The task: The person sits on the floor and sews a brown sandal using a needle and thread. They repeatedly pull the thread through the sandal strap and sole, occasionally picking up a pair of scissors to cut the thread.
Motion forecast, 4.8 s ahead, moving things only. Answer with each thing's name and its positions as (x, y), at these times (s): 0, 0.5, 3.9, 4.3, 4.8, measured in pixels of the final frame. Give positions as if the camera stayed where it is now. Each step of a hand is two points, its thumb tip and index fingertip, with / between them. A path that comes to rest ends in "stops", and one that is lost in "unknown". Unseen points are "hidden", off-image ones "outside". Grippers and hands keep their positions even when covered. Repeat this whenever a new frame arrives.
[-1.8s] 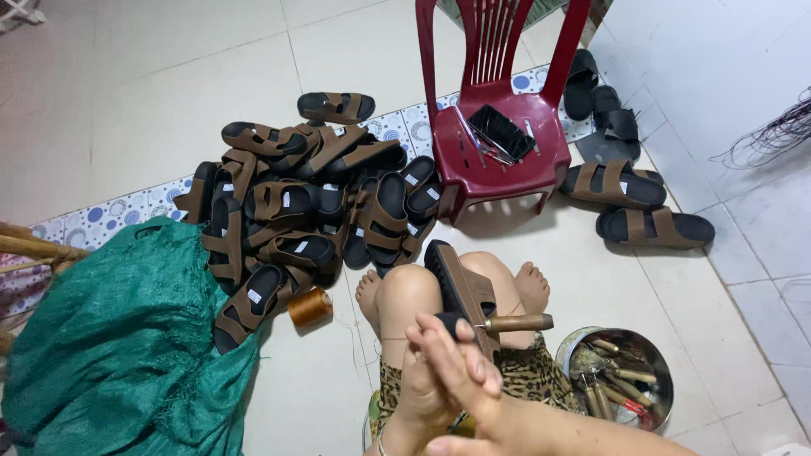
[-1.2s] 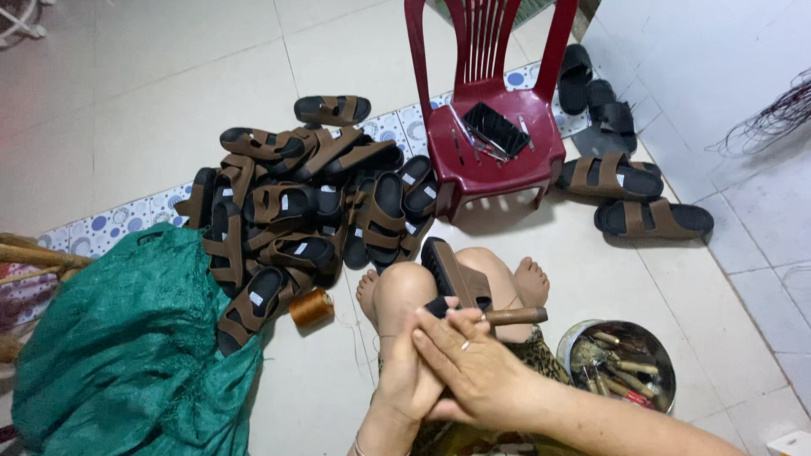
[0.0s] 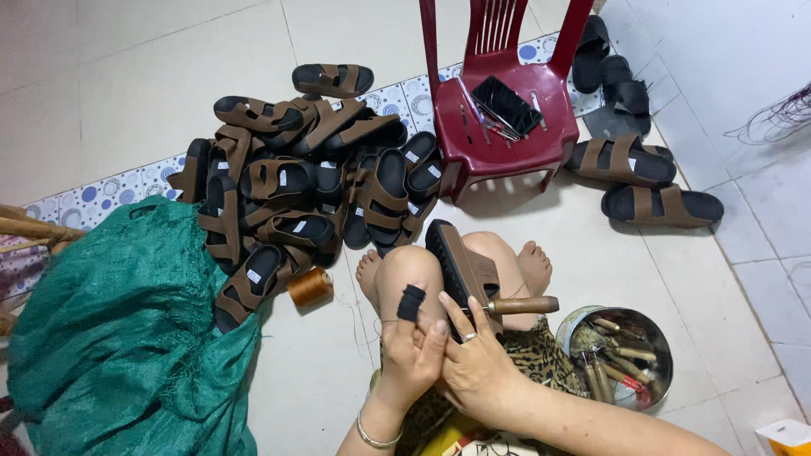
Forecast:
left hand: (440, 330)/(422, 290) (426, 327)/(425, 298) (478, 385)/(465, 341) (394, 443)/(416, 343) (478, 395)/(491, 371)
right hand: (431, 388)/(411, 343) (429, 388)/(416, 345) (495, 373)/(486, 390) (389, 432)/(410, 333) (468, 429)/(466, 428)

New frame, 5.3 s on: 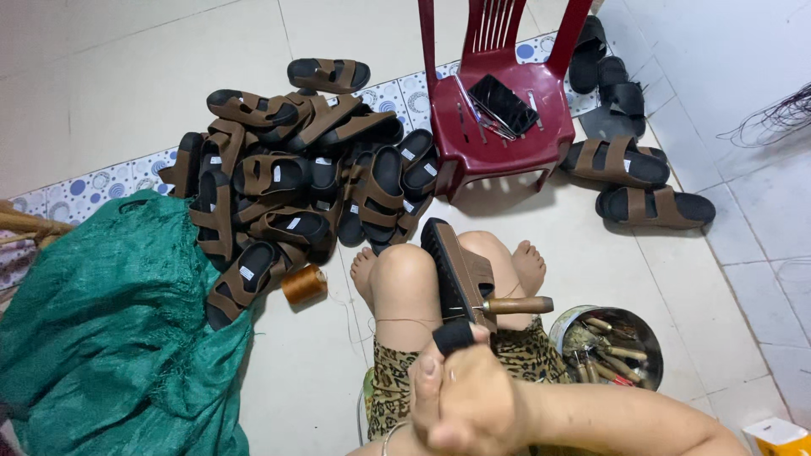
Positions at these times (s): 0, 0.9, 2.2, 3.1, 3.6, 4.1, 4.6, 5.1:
brown sandal with black sole: (457, 276) (457, 276) (457, 276) (467, 300) (460, 310) stops
wooden-handled stitching awl: (517, 305) (494, 304) (531, 277) (512, 344) (521, 336) (531, 329) (517, 319) (587, 262)
strand of golden-brown thread: (405, 319) hidden (428, 313) (500, 328) (512, 320) (416, 313) (412, 323) (421, 347)
left hand: (431, 375)/(477, 341) (452, 356)/(446, 356) (409, 325)/(391, 298) (489, 382)/(453, 328) (473, 387)/(440, 403) (365, 270)/(378, 297) (334, 287)/(348, 278) (309, 313)/(310, 317)
right hand: (444, 440)/(462, 430) (490, 328)/(486, 311) (509, 294)/(520, 313) (516, 356)/(505, 344) (578, 291)/(577, 292) (524, 348)/(511, 331) (493, 336)/(486, 353) (559, 276)/(560, 249)

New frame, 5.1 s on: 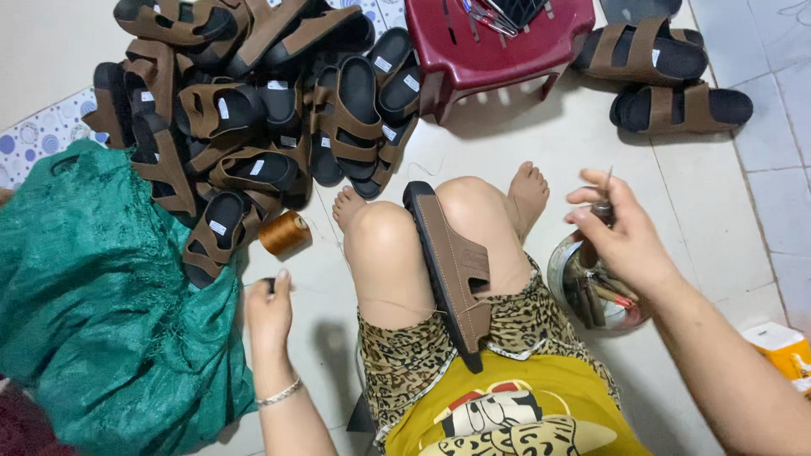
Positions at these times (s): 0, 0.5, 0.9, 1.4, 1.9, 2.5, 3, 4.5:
wooden-handled stitching awl: (603, 209) (483, 302) (484, 302) (466, 296) (475, 299) (511, 279) hidden (493, 284)
strand of golden-brown thread: (408, 308) (439, 311) (439, 311) (439, 311) (450, 310) (438, 307) (407, 313) (404, 297)
left hand: (283, 277)/(286, 279) (458, 345)/(427, 278) (471, 335)/(433, 282) (463, 329)/(433, 294) (451, 324)/(443, 331) (421, 329)/(410, 333) (476, 356)/(463, 357) (306, 259)/(320, 260)
right hand: (566, 225)/(570, 189) (500, 322)/(466, 305) (523, 326)/(471, 301) (461, 311)/(459, 297) (487, 316)/(465, 294) (486, 296)/(496, 306) (476, 316)/(455, 320) (488, 248)/(495, 275)

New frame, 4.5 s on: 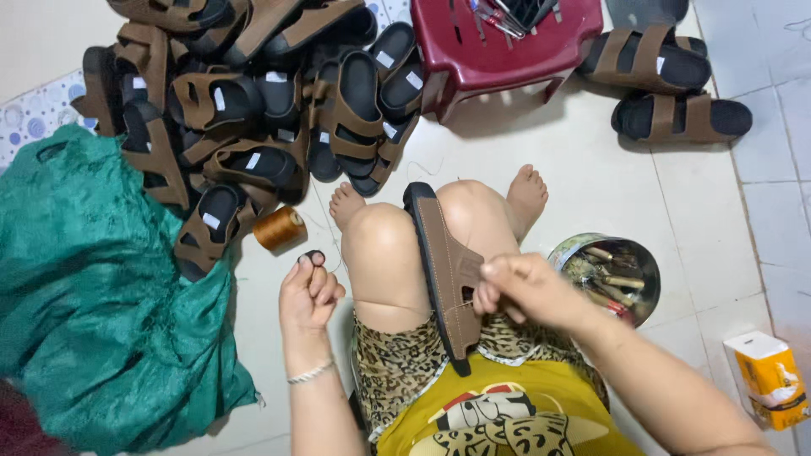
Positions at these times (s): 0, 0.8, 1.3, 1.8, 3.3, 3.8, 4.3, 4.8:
wooden-handled stitching awl: (494, 299) (479, 305) (477, 304) (475, 303) (514, 258) (483, 304) (480, 304) (472, 304)
strand of golden-brown thread: (403, 308) (444, 314) (442, 318) (441, 321) (438, 308) (394, 305) (438, 315) (439, 314)
left hand: (304, 266)/(318, 267) (457, 346)/(430, 283) (466, 337)/(429, 277) (418, 346)/(432, 338) (398, 325)/(390, 341) (312, 313)/(307, 338) (433, 341)/(404, 295) (471, 346)/(423, 294)
right hand: (490, 262)/(496, 290) (499, 322)/(464, 308) (485, 326)/(473, 308) (474, 318)/(461, 292) (507, 279)/(486, 241) (504, 320)/(468, 305) (503, 319)/(464, 308) (459, 318)/(461, 299)

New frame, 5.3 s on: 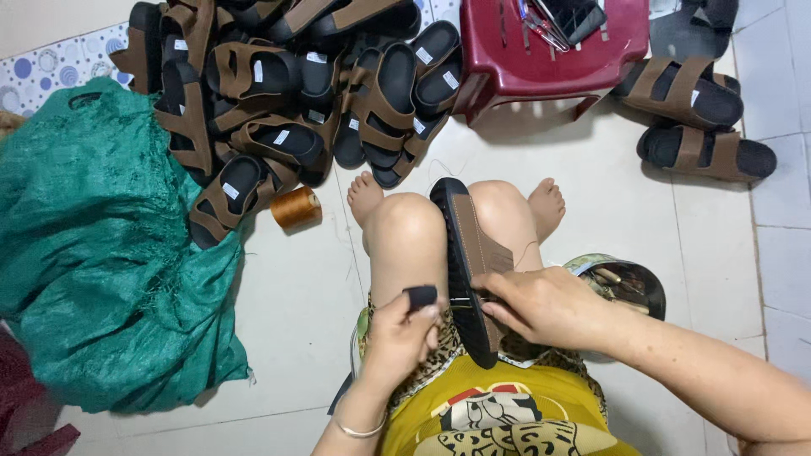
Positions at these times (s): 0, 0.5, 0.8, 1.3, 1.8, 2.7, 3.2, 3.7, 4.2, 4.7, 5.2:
wooden-handled stitching awl: (484, 299) (569, 288) (570, 305) (540, 305) (518, 306) (534, 305) (527, 287) (618, 204) (503, 295) (496, 292) (488, 291)
strand of golden-brown thread: (459, 304) (461, 301) (444, 298) (495, 308) (499, 300) (494, 301) (409, 269) (417, 285) (456, 296) (456, 296) hidden
left hand: (438, 318)/(440, 316) (410, 307)/(408, 297) (387, 307)/(371, 283) (508, 365)/(452, 314) (492, 356)/(462, 323) (414, 268)/(434, 274) (310, 217)/(324, 208) (292, 259)/(283, 260) (468, 334)/(442, 256) (469, 336)/(444, 257) (477, 324)/(445, 257)
right hand: (488, 315)/(478, 290) (556, 313)/(536, 278) (536, 326)/(533, 329) (514, 356)/(513, 329) (554, 338)/(537, 332) (524, 318)/(512, 275) (493, 282)/(484, 314) (593, 221)/(591, 187) (515, 308)/(481, 288) (515, 306)/(480, 291) (495, 306)/(485, 290)

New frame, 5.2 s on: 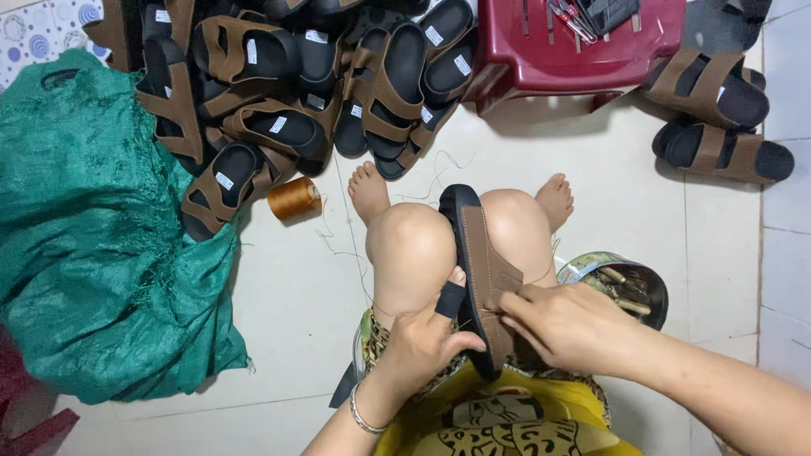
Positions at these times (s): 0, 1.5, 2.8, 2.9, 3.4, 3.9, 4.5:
wooden-handled stitching awl: (502, 313) (554, 307) (582, 307) (584, 307) (568, 342) (642, 236) (512, 310)
strand of golden-brown thread: hidden (421, 308) (496, 313) (501, 318) (440, 289) (427, 292) (474, 311)
left hand: (490, 351)/(460, 281) (516, 348)/(479, 357) (454, 358)/(450, 375) (459, 353)/(480, 349) (359, 246)/(375, 239) (311, 262)/(305, 254) (480, 353)/(459, 270)
right hand: (509, 330)/(498, 311) (524, 325)/(521, 320) (648, 252)/(645, 231) (566, 306)/(556, 274) (535, 346)/(513, 361) (612, 251)/(613, 211) (531, 326)/(494, 306)

